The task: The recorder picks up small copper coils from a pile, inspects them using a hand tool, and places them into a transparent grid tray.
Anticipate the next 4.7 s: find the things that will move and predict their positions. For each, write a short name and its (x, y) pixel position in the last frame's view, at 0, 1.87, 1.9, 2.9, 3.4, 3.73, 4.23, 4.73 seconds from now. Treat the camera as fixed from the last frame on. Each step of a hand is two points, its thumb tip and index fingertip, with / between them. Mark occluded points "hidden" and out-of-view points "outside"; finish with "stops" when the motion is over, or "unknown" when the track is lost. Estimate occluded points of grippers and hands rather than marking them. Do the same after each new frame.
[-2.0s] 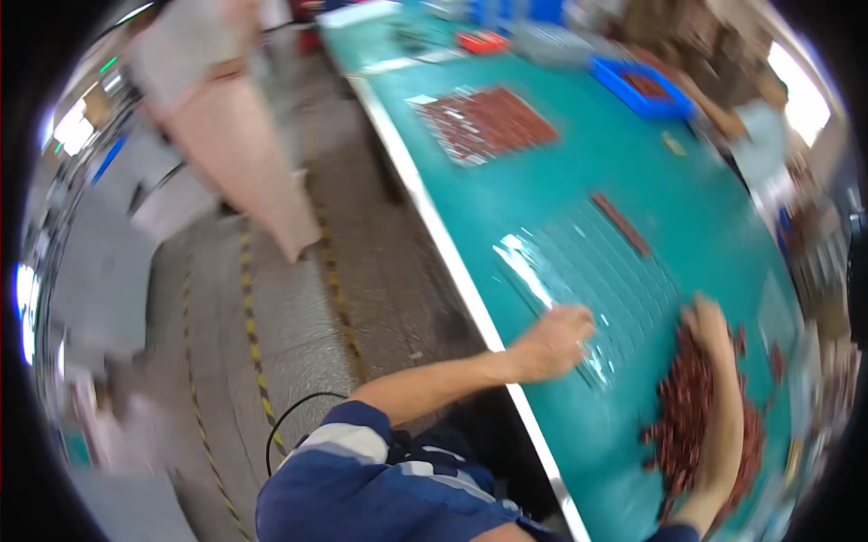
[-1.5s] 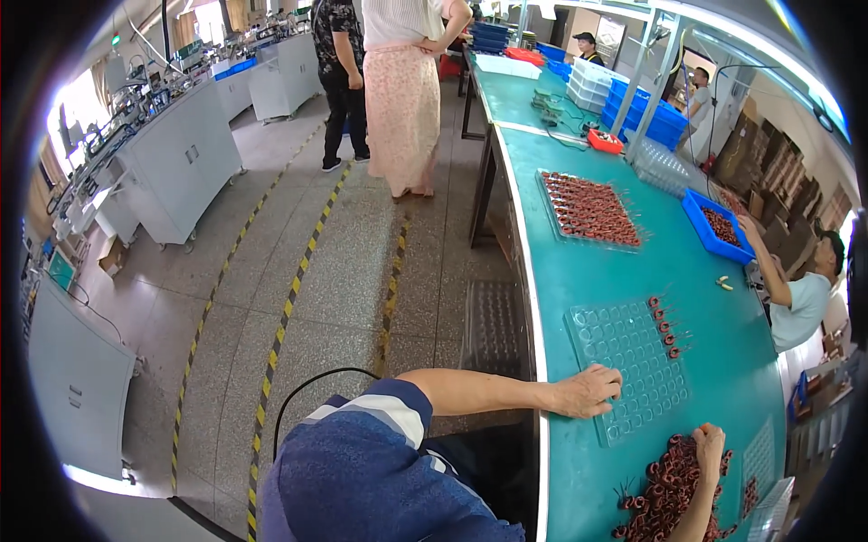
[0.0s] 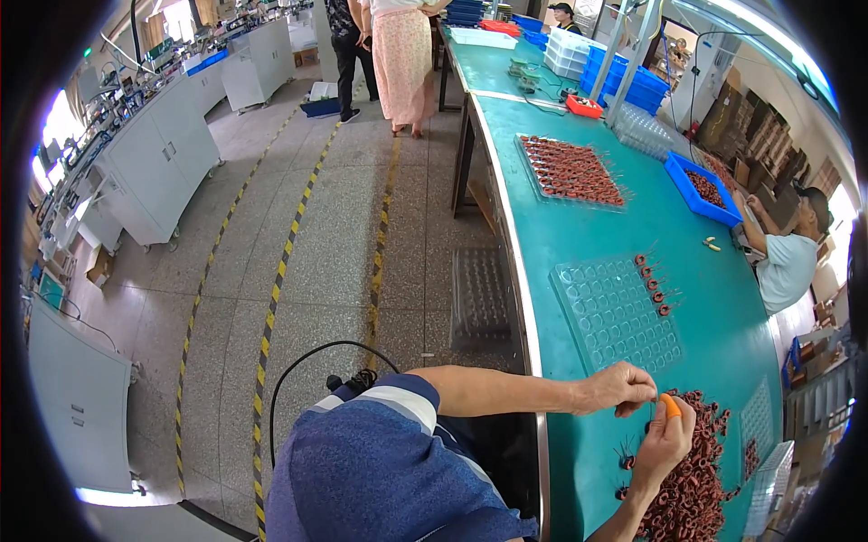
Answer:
copper wire ring coil: (642, 397) (649, 357) (650, 356) (644, 394) (645, 398) (643, 395) (651, 363) (657, 366)
left hand: (655, 390)/(649, 403) (680, 368)/(685, 365) (682, 366)/(684, 368) (659, 396)/(656, 401) (660, 389)/(657, 403) (664, 371)/(664, 377) (677, 376)/(678, 365) (682, 380)/(682, 368)
right hand: (661, 403)/(663, 397) (705, 373)/(699, 368) (706, 373)/(700, 367) (683, 389)/(671, 391) (686, 402)/(681, 390) (700, 398)/(689, 390) (692, 376)/(680, 379) (691, 380)/(686, 386)

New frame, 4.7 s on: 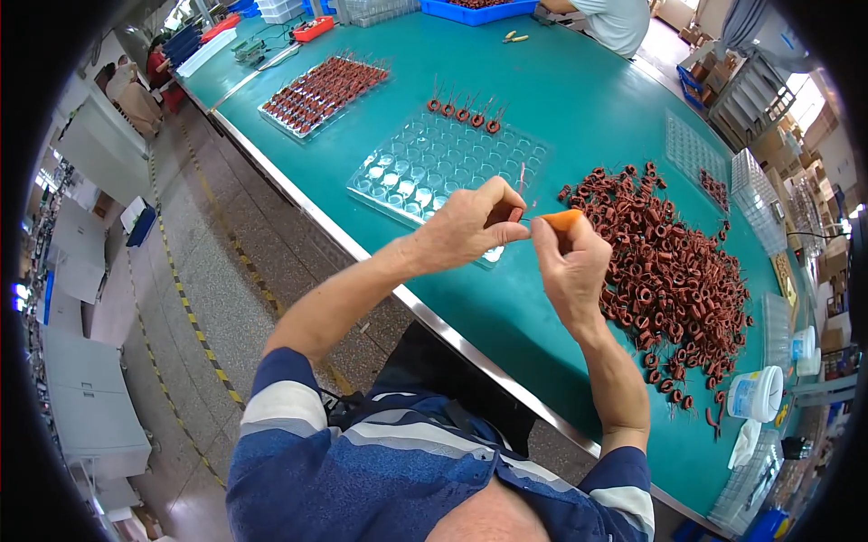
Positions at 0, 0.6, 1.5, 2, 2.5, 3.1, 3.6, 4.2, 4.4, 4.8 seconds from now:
copper wire ring coil: (513, 215) (511, 216) (500, 220) (519, 129) (515, 150) stops
left hand: (523, 230)/(517, 213) (525, 218)/(532, 215) (505, 217)/(506, 220) (454, 231)/(453, 203) (438, 237)/(435, 217) (455, 286)/(450, 262) (487, 282)/(507, 296) (499, 289)/(513, 303) (505, 283)/(518, 298) (506, 272)/(512, 286)
right hand: (540, 218)/(543, 227) (537, 216)/(537, 208) (537, 208)/(540, 199) (510, 109)/(512, 109) (522, 180)/(523, 159) (578, 245)/(576, 221) (493, 309)/(502, 272) (532, 279)/(532, 267) (525, 285)/(530, 276) (539, 268)/(533, 267)

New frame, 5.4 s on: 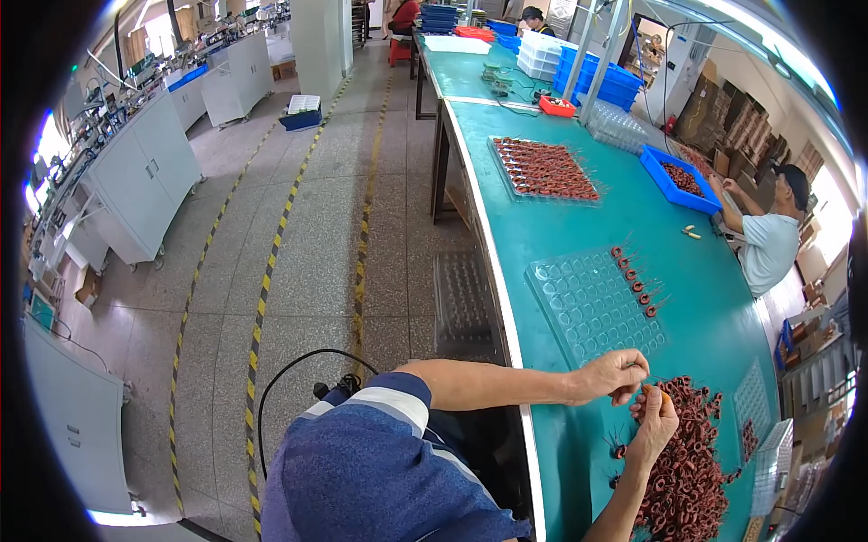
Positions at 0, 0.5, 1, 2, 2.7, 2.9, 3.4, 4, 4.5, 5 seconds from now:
copper wire ring coil: (633, 378) (641, 377) (640, 393) (649, 372) (662, 369) (665, 368) (674, 367) (667, 364) (656, 359) (659, 364)
left hand: (644, 372)/(644, 376) (643, 389)/(647, 384) (646, 396)/(638, 401) (656, 379)/(651, 371) (631, 410)/(644, 394) (640, 400)/(653, 388) (685, 372)/(690, 365) (683, 367)/(683, 370) (673, 364)/(672, 366) (673, 363)/(674, 370)
right hand: (657, 387)/(644, 387) (672, 393)/(663, 389) (666, 396)/(657, 399) (675, 387)/(658, 390) (666, 397)/(653, 409) (666, 392)/(659, 400) (695, 377)/(687, 381) (691, 371)/(691, 366) (696, 373)/(693, 369) (679, 374)/(688, 372)

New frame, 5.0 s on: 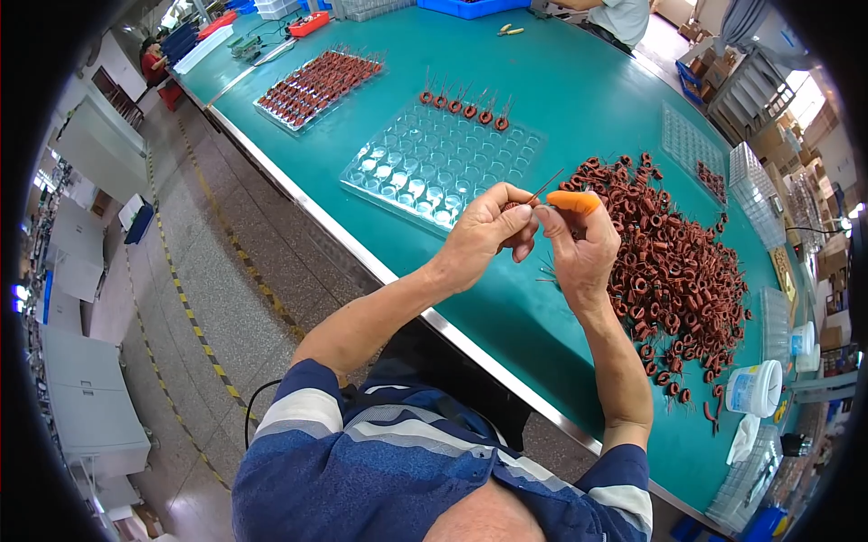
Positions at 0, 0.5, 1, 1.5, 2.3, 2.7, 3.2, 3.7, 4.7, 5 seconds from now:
copper wire ring coil: (517, 209) (510, 201) (505, 163) (516, 132) stops
copper wire ring coil: hidden hidden hidden hidden hidden (614, 184) (532, 248) (509, 238) (497, 183) (488, 198)
left hand: (523, 203)/(536, 208) (500, 203)/(515, 205) (477, 214)/(477, 181) (466, 220)/(464, 189) (463, 216)/(461, 194) (517, 195)/(523, 182) (530, 242)/(537, 245) (514, 233)/(518, 248) (514, 190)/(517, 181) (497, 183)/(504, 200)
right hand: (545, 209)/(557, 198) (535, 208)/(550, 189) (513, 143)/(514, 139) (518, 106)/(526, 102) (585, 158)/(587, 156) (623, 170)/(617, 165) (563, 229)/(557, 221) (549, 236)/(546, 229) (563, 184)/(540, 196) (550, 188)/(540, 193)

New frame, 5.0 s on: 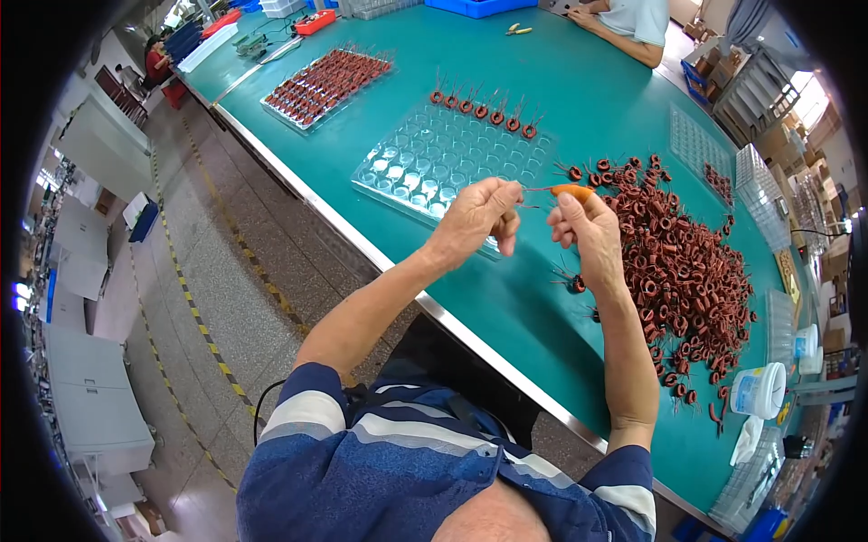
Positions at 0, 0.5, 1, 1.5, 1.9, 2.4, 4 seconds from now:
copper wire ring coil: (507, 201) (527, 217) (523, 205) (546, 212) (538, 217) (545, 208) (510, 208)
left hand: (517, 186)/(522, 202) (531, 190)/(537, 224) (526, 195)/(531, 206) (555, 227)/(560, 199) (530, 241)/(536, 225) (556, 216)/(549, 206) (512, 206)/(512, 201)
right hand: (568, 192)/(557, 196) (572, 190)/(556, 195) (588, 191)/(581, 201) (571, 204)/(564, 219) (557, 215)/(559, 229) (574, 205)/(570, 218) (524, 192)/(523, 186)

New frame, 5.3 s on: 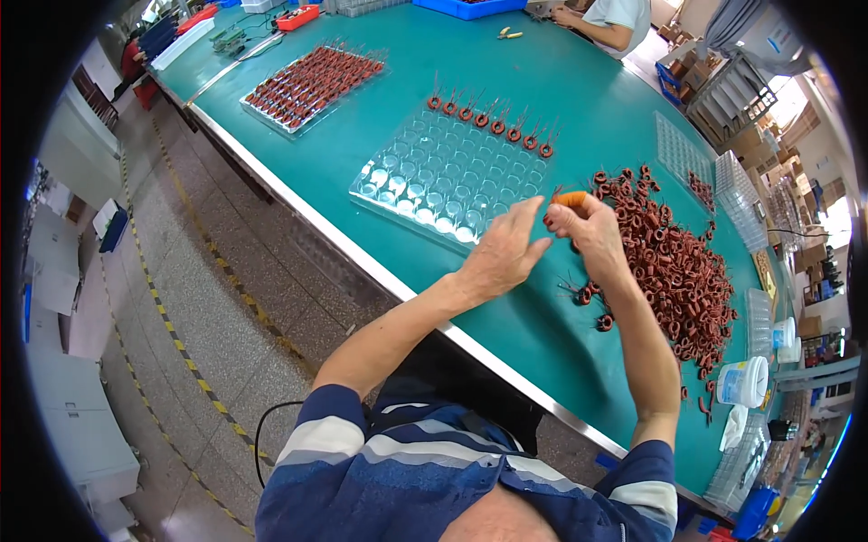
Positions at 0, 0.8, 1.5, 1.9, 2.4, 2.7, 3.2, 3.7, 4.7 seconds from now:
copper wire ring coil: (551, 220) (569, 319) (564, 309) (564, 321) (562, 252) (568, 251) (555, 242) (562, 238) (564, 314)
left hand: (543, 238)/(542, 201) (580, 324)/(578, 342) (574, 289)/(591, 291) (572, 309)/(581, 313) (578, 260)/(578, 250) (580, 254)/(582, 248) (570, 251)/(572, 236) (578, 250)/(579, 237) (581, 323)/(576, 319)
right hand: (556, 207)/(554, 209) (583, 296)/(574, 292) (582, 308)/(589, 303) (603, 299)/(590, 297) (603, 246)/(596, 243) (599, 253)/(607, 250) (606, 234)/(589, 229) (604, 238)/(585, 235) (604, 298)/(599, 299)

